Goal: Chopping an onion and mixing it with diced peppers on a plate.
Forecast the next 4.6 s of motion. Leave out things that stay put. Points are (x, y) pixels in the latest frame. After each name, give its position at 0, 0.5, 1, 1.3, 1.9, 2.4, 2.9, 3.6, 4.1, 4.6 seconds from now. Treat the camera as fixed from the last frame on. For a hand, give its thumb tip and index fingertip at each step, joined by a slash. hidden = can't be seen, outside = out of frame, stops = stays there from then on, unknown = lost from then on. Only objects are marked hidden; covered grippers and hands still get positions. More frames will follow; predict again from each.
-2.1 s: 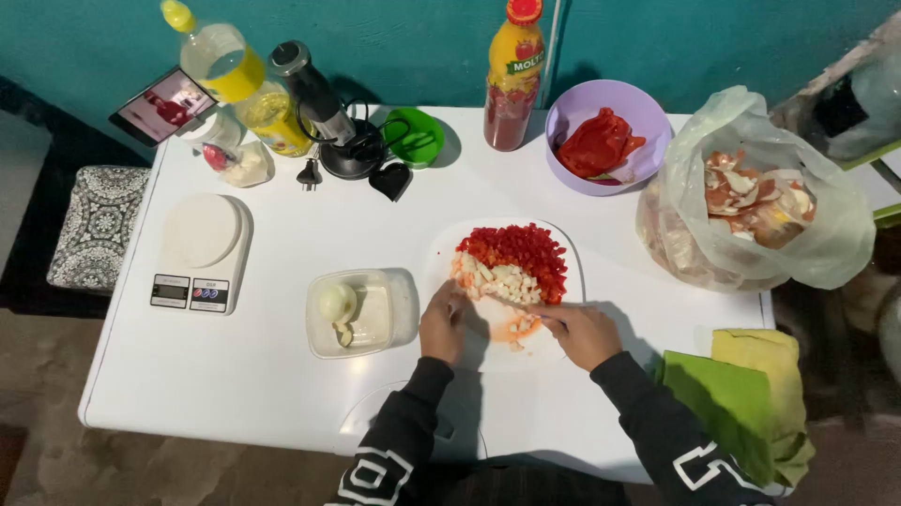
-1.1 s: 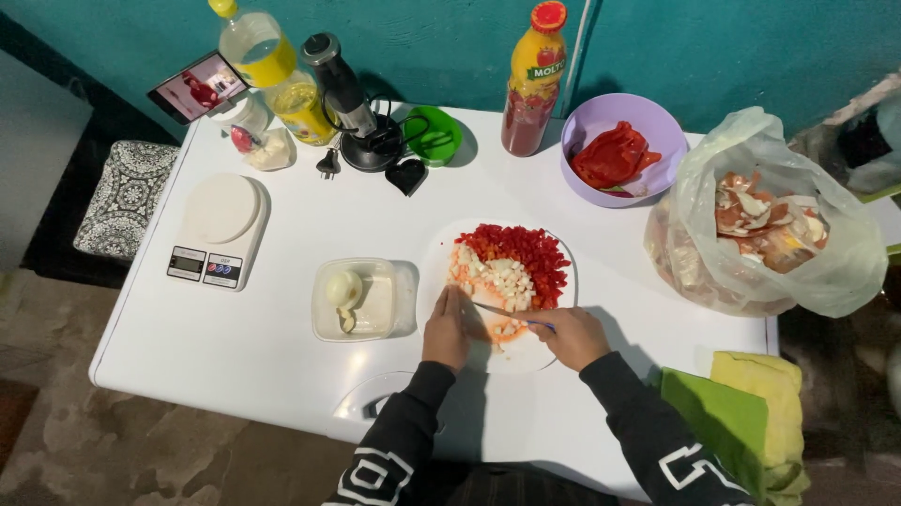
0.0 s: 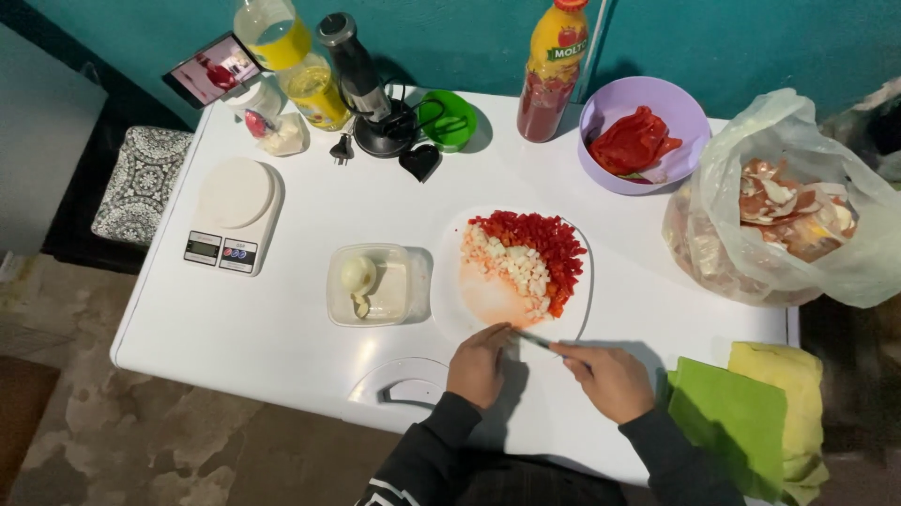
blue-handled knife: (546, 344) (558, 346) (549, 332) (547, 331) (566, 317) (516, 320) (508, 315) (510, 315) (523, 340) (532, 341)
peeled onion: (358, 273) (358, 273) (364, 273) (366, 275) (500, 301) (500, 306) (502, 304) (504, 304) (505, 298) (518, 301)
peeled onion half: hidden hidden hidden hidden hidden hidden hidden hidden (482, 299) (381, 281)
left hand: (496, 355)/(511, 329) (448, 324)/(452, 300) (358, 283)/(369, 255) (364, 278)/(370, 258) (509, 320)/(486, 280) (504, 329)/(489, 289) (504, 326)/(488, 291) (507, 324)/(487, 290) (495, 321)/(472, 289) (383, 293)/(368, 263)
right hand: (564, 360)/(552, 344) (579, 367)/(570, 348) (571, 366)/(557, 334) (568, 364)/(557, 333) (575, 348)/(583, 316) (521, 351)/(533, 344) (517, 354)/(527, 336) (513, 357)/(526, 340) (535, 376)/(548, 359) (539, 369)/(553, 368)

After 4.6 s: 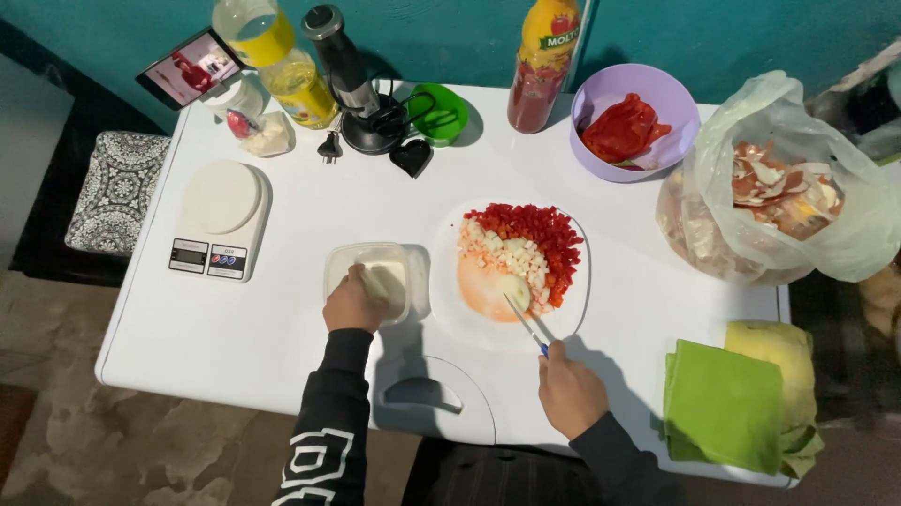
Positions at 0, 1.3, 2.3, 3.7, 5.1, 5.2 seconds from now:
blue-handled knife: (532, 333) (512, 350) (507, 314) (505, 327) (501, 321) (496, 317)
peeled onion: (515, 294) (496, 308) (486, 299) stops
left hand: (377, 296)/(359, 267) (507, 338)/(496, 287) (491, 317)/(476, 288) (489, 315)/(473, 292) stops
right hand: (541, 361)/(554, 358) (519, 357)/(509, 355) (517, 356)/(507, 309) (533, 379)/(515, 334) (520, 373)/(508, 317) (512, 366)/(499, 314)

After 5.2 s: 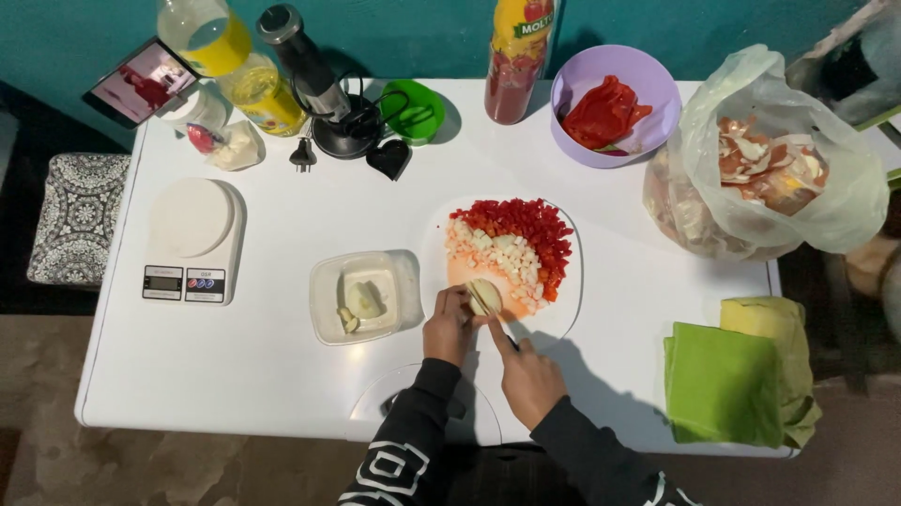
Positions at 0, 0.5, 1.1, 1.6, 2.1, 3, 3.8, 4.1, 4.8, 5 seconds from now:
blue-handled knife: (494, 318) (511, 345) (487, 311) (500, 330) (538, 341) (524, 314) (518, 313) (511, 306) stops
left hand: (488, 314)/(465, 297) (481, 311)/(466, 300) (474, 313)/(465, 297) (482, 311)/(465, 295) (478, 304)/(496, 271) (501, 302)/(483, 273) (495, 300)/(477, 273) (492, 297)/(475, 270) (488, 306)/(476, 276) (488, 302)/(477, 278)
right hand: (514, 367)/(497, 315) (535, 386)/(514, 338) (504, 347)/(486, 301) (524, 372)/(503, 324) (572, 388)/(544, 342) (537, 361)/(528, 312) (530, 353)/(517, 301) (515, 348)/(512, 295) stops

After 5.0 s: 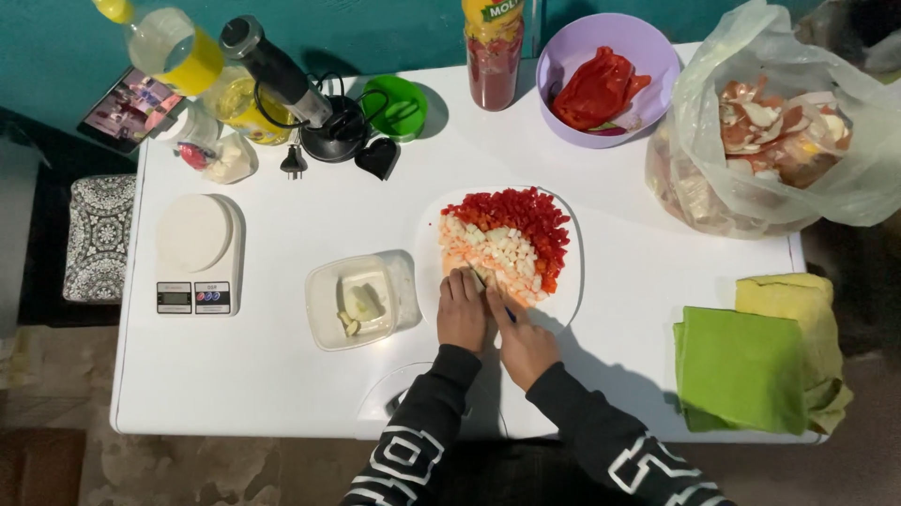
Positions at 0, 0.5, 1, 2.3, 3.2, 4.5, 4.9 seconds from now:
blue-handled knife: (496, 298) (503, 306) (487, 302) (486, 308) (478, 307) (478, 311) (488, 320)
left hand: (479, 295)/(465, 271) (479, 300)/(456, 271) (472, 300)/(462, 276) (466, 305)/(455, 285) (464, 300)/(454, 284) (459, 300)/(453, 298) (468, 299)/(454, 297)
right hand: (512, 336)/(496, 287) (524, 348)/(505, 297) (498, 344)/(486, 288) (506, 350)/(487, 298) (493, 338)/(477, 294) (495, 348)/(478, 301) (510, 364)/(491, 316)

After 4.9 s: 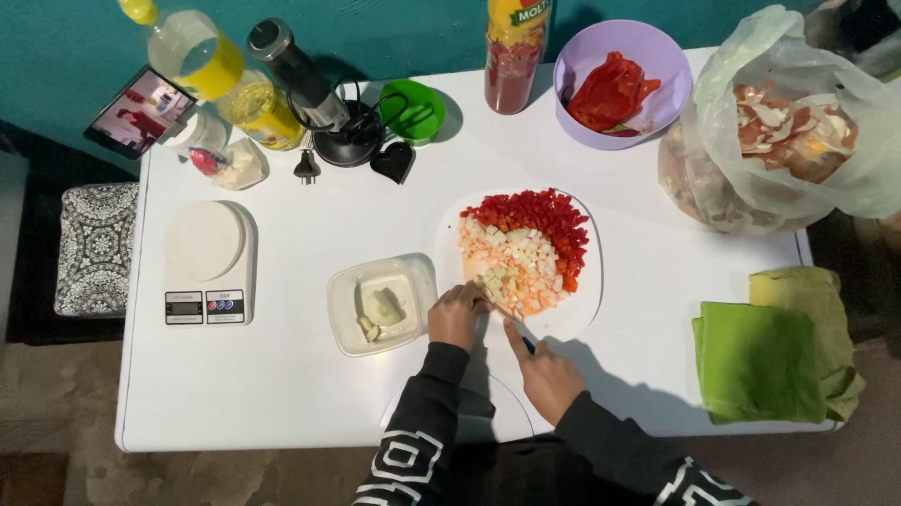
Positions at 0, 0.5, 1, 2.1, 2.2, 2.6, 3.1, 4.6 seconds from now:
blue-handled knife: (510, 322) (522, 330) (521, 311) (537, 294) (536, 291) (532, 275) (518, 276) (474, 257)
small onion scrap: hidden hidden hidden hidden hidden (488, 293) (495, 301) (470, 337)
left hand: (489, 301)/(476, 300) (470, 296)/(474, 291) (479, 290)/(466, 262) (500, 280)/(489, 271) (495, 282)/(486, 273) (484, 293)/(482, 284) (489, 305)/(488, 294) (487, 329)/(487, 329)
right hand: (534, 366)/(513, 318) (551, 387)/(530, 329) (547, 363)/(528, 310) (559, 323)/(540, 293) (555, 319)/(540, 289) (542, 306)/(537, 300) (519, 303)/(519, 295) (499, 268)/(495, 257)

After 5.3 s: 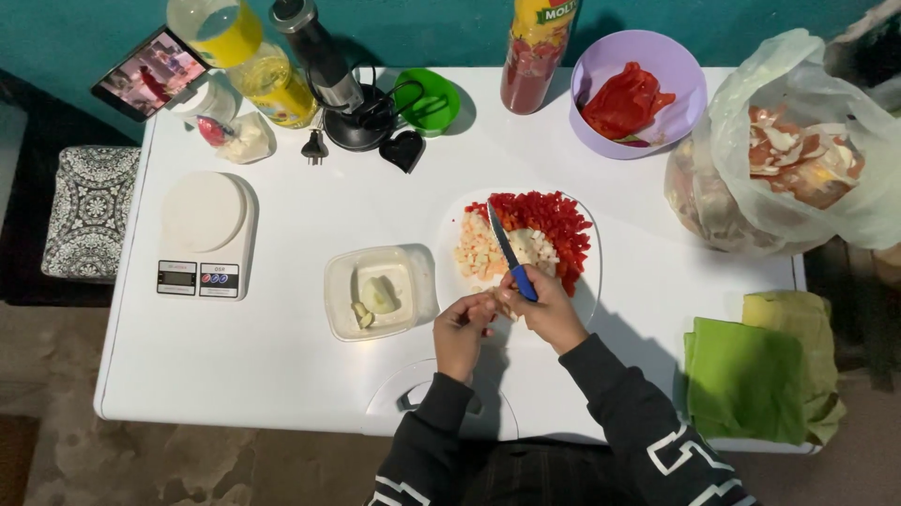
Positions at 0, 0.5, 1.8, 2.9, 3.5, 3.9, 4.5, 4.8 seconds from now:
blue-handled knife: (511, 259) (530, 259) (750, 199) (865, 131) (624, 271) (556, 316) (554, 285) (549, 263)
small onion scrap: (494, 294) (504, 294) (688, 219) hidden hidden hidden hidden hidden
left hand: (489, 304)/(490, 297) (498, 304)/(503, 299) (508, 324)/(507, 292) (472, 318)/(476, 313) (487, 303)/(488, 279) (502, 289)/(498, 280) (507, 294)/(500, 291) (511, 308)/(516, 298)
right hand: (503, 290)/(505, 288) (513, 293)/(516, 289) (681, 222)/(712, 215) (828, 179)/(851, 183) (622, 290)/(632, 273) (558, 338)/(566, 321) (540, 314)/(543, 300) (536, 297)/(531, 293)

